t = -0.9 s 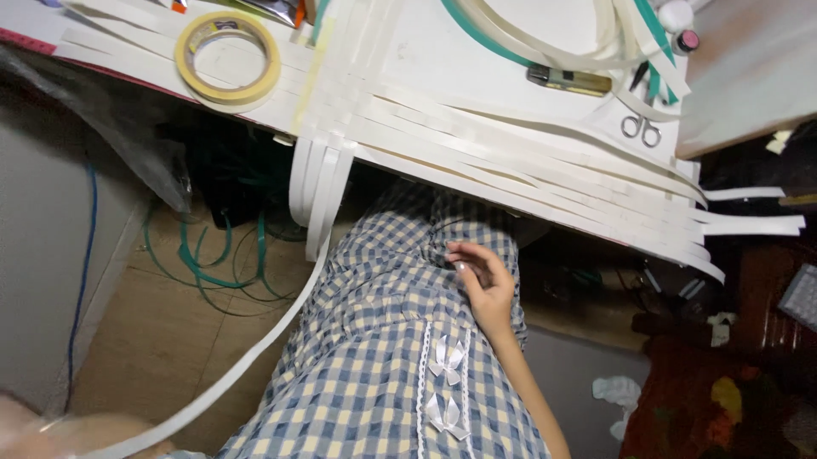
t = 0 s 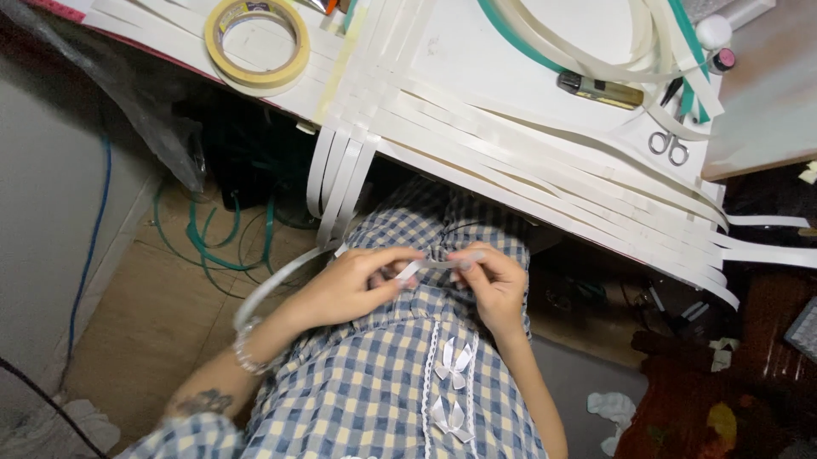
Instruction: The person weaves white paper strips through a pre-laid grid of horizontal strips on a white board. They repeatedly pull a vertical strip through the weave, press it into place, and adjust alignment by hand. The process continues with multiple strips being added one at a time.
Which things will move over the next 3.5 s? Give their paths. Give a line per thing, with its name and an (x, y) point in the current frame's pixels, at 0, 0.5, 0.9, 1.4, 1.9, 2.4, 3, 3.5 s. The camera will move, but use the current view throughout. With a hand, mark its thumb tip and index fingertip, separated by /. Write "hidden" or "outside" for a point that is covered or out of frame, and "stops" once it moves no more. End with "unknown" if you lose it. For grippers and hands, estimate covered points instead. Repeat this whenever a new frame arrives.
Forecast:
loose white weaving strip: (278, 279) (456, 224) (457, 218) (468, 221) (471, 217) (479, 211) (459, 244) (491, 199)
left hand: (404, 289)/(423, 261) (443, 237)/(445, 257) (443, 227)/(456, 231) (453, 231)/(466, 235) (461, 220)/(478, 218) (473, 213)/(482, 219) (479, 214)/(490, 221) (485, 208)/(492, 213)
right hand: (458, 255)/(446, 257) (508, 232)/(532, 207) (506, 223)/(522, 201) (519, 215)/(513, 211) (517, 217)/(509, 213) (513, 209)/(512, 194) (528, 186)/(528, 178) (527, 183)/(521, 182)

